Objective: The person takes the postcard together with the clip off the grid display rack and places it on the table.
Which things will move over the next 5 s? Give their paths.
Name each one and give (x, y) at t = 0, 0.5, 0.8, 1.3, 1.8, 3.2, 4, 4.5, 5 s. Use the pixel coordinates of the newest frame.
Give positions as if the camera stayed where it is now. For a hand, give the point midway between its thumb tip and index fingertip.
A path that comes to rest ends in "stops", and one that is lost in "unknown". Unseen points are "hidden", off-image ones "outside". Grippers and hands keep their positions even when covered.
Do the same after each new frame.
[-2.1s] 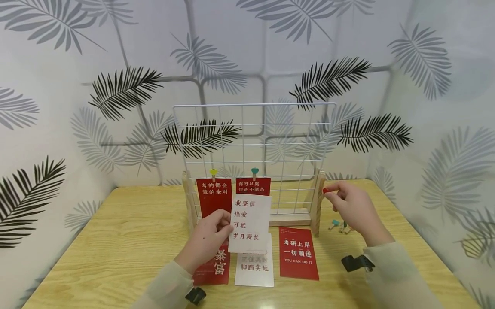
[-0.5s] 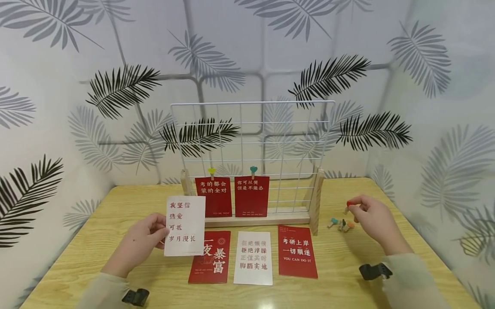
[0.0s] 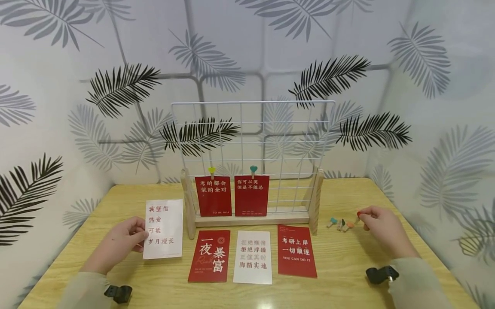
white postcard with red handwriting: (163, 228) (166, 231) (168, 232) (169, 235) (169, 238) (172, 245) stops
wooden clip with red decoration: (359, 216) (361, 222) (361, 224) (356, 226) stops
left hand: (159, 226) (162, 230) (163, 230) (165, 232) (165, 232) (176, 217) (182, 218) (186, 218) (189, 216)
right hand: (351, 209) (354, 215) (354, 216) (351, 221) (350, 219) (343, 200) (334, 200) (325, 201) (318, 202)

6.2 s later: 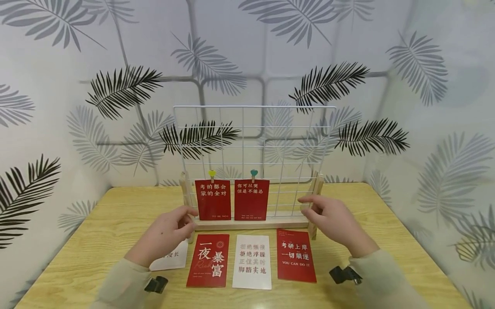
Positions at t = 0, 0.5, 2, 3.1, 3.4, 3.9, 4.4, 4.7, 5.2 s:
left hand: (204, 215) (211, 215) (229, 203) (237, 198) stops
right hand: (296, 202) (287, 198) (264, 182) (255, 173) (254, 172) (253, 170) (254, 170) stops

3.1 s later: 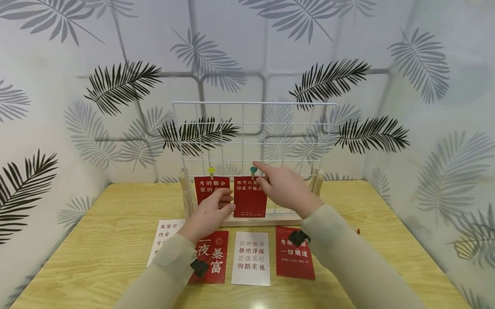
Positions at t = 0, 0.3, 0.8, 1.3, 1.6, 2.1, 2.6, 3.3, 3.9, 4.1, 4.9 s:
red postcard reading 你可以哭但是不能怂: (250, 197) (250, 197) (251, 201) (250, 200) (250, 201) (250, 201) (248, 202) (241, 203) (234, 203) (233, 204) (215, 204)
wooden clip with teal decoration: (253, 172) (253, 172) (252, 170) (253, 172) (253, 171) (254, 173) (257, 172) (262, 172) (269, 172) (274, 171) (293, 177)
left hand: (237, 195) (239, 194) (240, 196) (239, 196) (239, 196) (238, 196) (237, 196) (230, 197) (223, 198) (221, 199) (205, 199)
right hand: (255, 170) (254, 169) (253, 167) (253, 167) (254, 168) (256, 170) (258, 169) (264, 167) (270, 168) (275, 166) (292, 171)

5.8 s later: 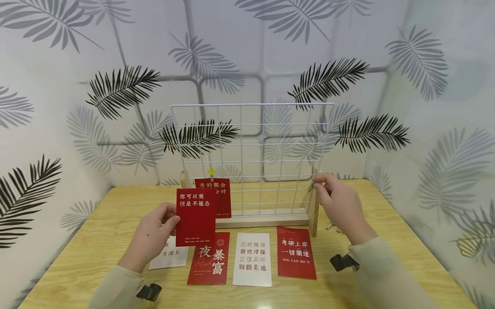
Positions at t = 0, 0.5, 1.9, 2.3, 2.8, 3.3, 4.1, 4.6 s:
red postcard reading 你可以哭但是不能怂: (196, 217) (181, 219) (134, 231) (133, 234) (132, 238) (131, 243) (134, 245) (137, 250)
wooden clip with teal decoration: (312, 186) (332, 193) (362, 211) (364, 217) (367, 226) (365, 232) (364, 234) (364, 236)
left hand: (186, 210) (173, 213) (132, 219) (131, 220) (129, 224) (131, 227) stops
right hand: (309, 181) (328, 186) (356, 203) (356, 209) (360, 218) (357, 225) (357, 225) (355, 220)

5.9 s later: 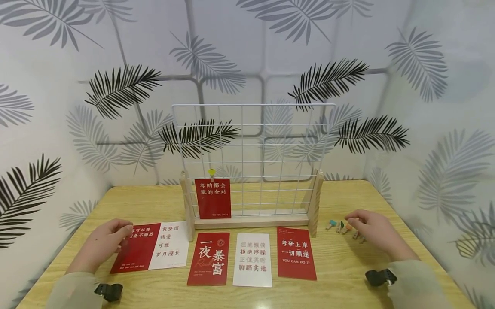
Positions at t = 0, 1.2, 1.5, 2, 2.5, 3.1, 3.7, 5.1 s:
left hand: (143, 219) (163, 212) (170, 212) (180, 209) (195, 206) (205, 197) (206, 189) (206, 189)
right hand: (338, 213) (312, 214) (303, 214) (290, 212) (282, 205) (265, 198) (234, 182) (217, 171)

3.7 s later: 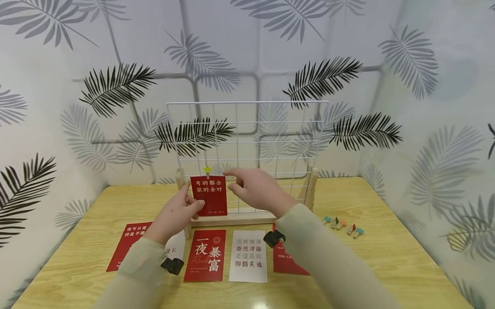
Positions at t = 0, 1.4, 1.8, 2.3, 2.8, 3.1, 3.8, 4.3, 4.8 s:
red postcard reading 考的都会蒙的全对: (210, 196) (210, 200) (212, 199) (212, 199) (211, 202) (211, 203) (210, 206) (206, 209) (194, 213)
wooden clip with yellow star: (207, 171) (209, 169) (210, 169) (210, 170) (211, 173) (213, 173) (225, 179) (241, 182) (268, 189)
left hand: (202, 186) (202, 186) (203, 187) (201, 188) (200, 187) (200, 187) (199, 191) (195, 193) (184, 194)
right hand: (229, 179) (212, 168) (214, 167) (215, 167) (217, 170) (219, 170) (231, 175) (246, 179) (269, 184)

